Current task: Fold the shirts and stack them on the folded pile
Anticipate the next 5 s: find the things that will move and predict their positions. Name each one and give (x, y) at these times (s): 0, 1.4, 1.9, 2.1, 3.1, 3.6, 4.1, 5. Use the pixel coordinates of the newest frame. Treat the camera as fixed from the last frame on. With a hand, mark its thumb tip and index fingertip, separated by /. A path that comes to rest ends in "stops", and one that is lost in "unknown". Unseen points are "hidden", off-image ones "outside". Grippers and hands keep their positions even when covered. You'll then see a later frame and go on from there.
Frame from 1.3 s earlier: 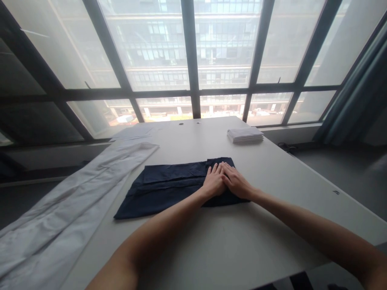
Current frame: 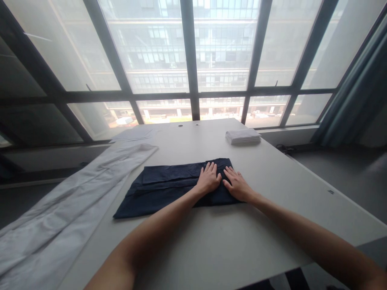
right hand: (223, 181)/(223, 170) (234, 170)/(235, 165) (231, 174)/(229, 168) (236, 173)/(234, 169) (235, 178)/(226, 169) (231, 177)/(225, 170) (217, 165)/(216, 158) (221, 168)/(221, 161)

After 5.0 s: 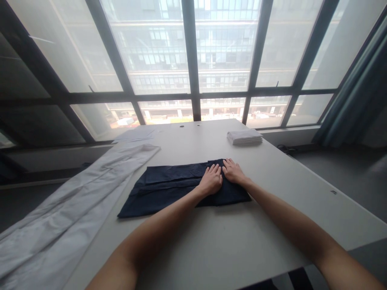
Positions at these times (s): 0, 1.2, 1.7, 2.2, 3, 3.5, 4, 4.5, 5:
navy blue shirt: (182, 186) (182, 186) (182, 186) (182, 186) (186, 190) (198, 189) (205, 187) stops
left hand: (222, 176)/(222, 167) (190, 172)/(187, 167) (148, 181)/(143, 182) (146, 185)/(137, 188) (146, 186)/(146, 185) (168, 167)/(168, 156) (185, 173)/(187, 166) (199, 184)/(199, 173) (187, 175)/(190, 170)
right hand: (224, 168)/(223, 161) (214, 173)/(213, 166) stops

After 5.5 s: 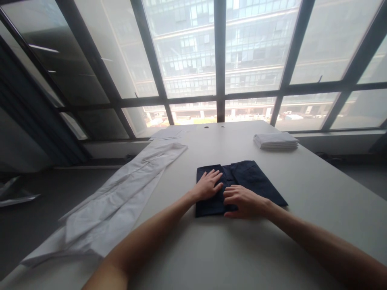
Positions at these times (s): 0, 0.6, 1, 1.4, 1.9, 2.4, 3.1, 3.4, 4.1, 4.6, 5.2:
navy blue shirt: (235, 181) (235, 181) (235, 181) (235, 181) (235, 181) (234, 186) (210, 194) (211, 191) stops
right hand: (226, 216)/(226, 209) (237, 183)/(235, 171) (237, 182)/(236, 170) (249, 167)/(247, 162) (262, 172)/(267, 176) (256, 167)/(256, 167) (203, 172)/(204, 170) (222, 165)/(220, 161) (216, 172)/(216, 165) (207, 189)/(214, 175) (209, 210)/(207, 191)

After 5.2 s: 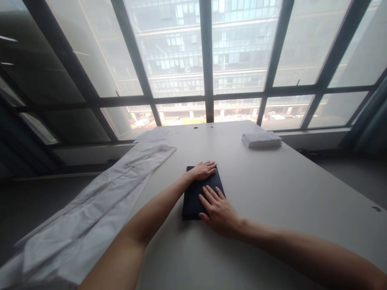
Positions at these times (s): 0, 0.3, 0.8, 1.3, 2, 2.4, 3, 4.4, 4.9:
navy blue shirt: (201, 190) (203, 187) (216, 177) (216, 178) (216, 178) (215, 176) (222, 168) (262, 130) (259, 133)
left hand: (216, 170)/(218, 165) (201, 166)/(200, 166) (196, 172)/(193, 166) (214, 170)/(215, 163) (194, 172)/(191, 173) (199, 172)/(196, 174) (202, 164)/(200, 158) (247, 131)/(248, 128) (251, 136)/(251, 133)
right hand: (199, 213)/(198, 194) (201, 217)/(199, 218) (250, 175)/(240, 179) (214, 171)/(216, 163) (240, 174)/(241, 175) (235, 176)/(236, 177) (244, 169)/(242, 162) (277, 129)/(275, 126) (274, 130)/(273, 128)

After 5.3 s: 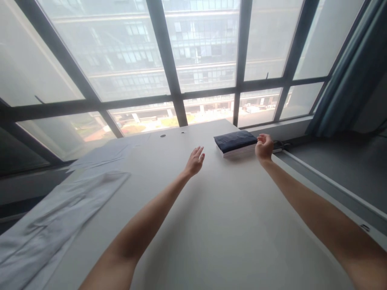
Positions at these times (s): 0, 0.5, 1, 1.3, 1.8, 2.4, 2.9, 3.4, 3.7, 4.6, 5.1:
white shirt: (60, 219) (60, 219) (60, 219) (60, 219) (60, 219) outside outside (62, 287) (129, 253) (117, 277) (168, 254)
left hand: (204, 154)/(204, 148) (185, 194)/(186, 185) (190, 205)/(192, 195) (190, 205)/(192, 195) (187, 204)/(190, 196) (69, 244)/(71, 229) (48, 265)/(69, 244) (122, 215)/(125, 215) (177, 207)/(181, 192) (106, 229)/(117, 214) (31, 279)/(49, 254)
right hand: (260, 143)/(258, 136) (205, 182)/(201, 180) (196, 203)/(194, 197) (196, 203)/(193, 198) (196, 203)/(195, 197) (197, 204)/(197, 199) (197, 204)/(196, 200) (196, 204)/(195, 201) (195, 202)/(193, 194) (170, 209)/(173, 198) (196, 198)/(194, 192)

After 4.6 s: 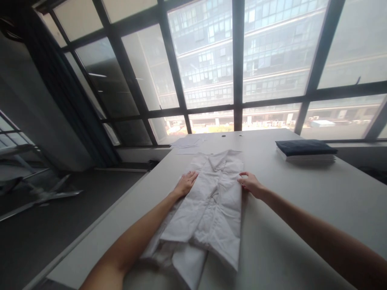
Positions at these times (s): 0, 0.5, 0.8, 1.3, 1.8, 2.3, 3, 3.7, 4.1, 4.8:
white shirt: (213, 197) (240, 202) (249, 201) (249, 205) (248, 199) (248, 195) (246, 203) (242, 187) (241, 190) (249, 190)
white shirt: (172, 222) (163, 214) (154, 196) (150, 194) stops
left hand: (195, 179)/(199, 174) (166, 187)/(170, 181) (160, 180)/(161, 176) (226, 168)/(231, 166) (230, 165)/(236, 161) (240, 155)/(240, 150) (246, 161)/(244, 157) (242, 172)/(243, 171) (242, 184)/(240, 174) (241, 185)/(239, 175)
right hand: (238, 179)/(238, 174) (258, 178)/(255, 175) (265, 177)/(263, 172) (250, 187)/(249, 179) (253, 192)/(250, 182) (253, 193)/(250, 182) (252, 179)/(250, 174) (242, 168)/(242, 164) (240, 175)/(240, 174) (283, 170)/(280, 173)

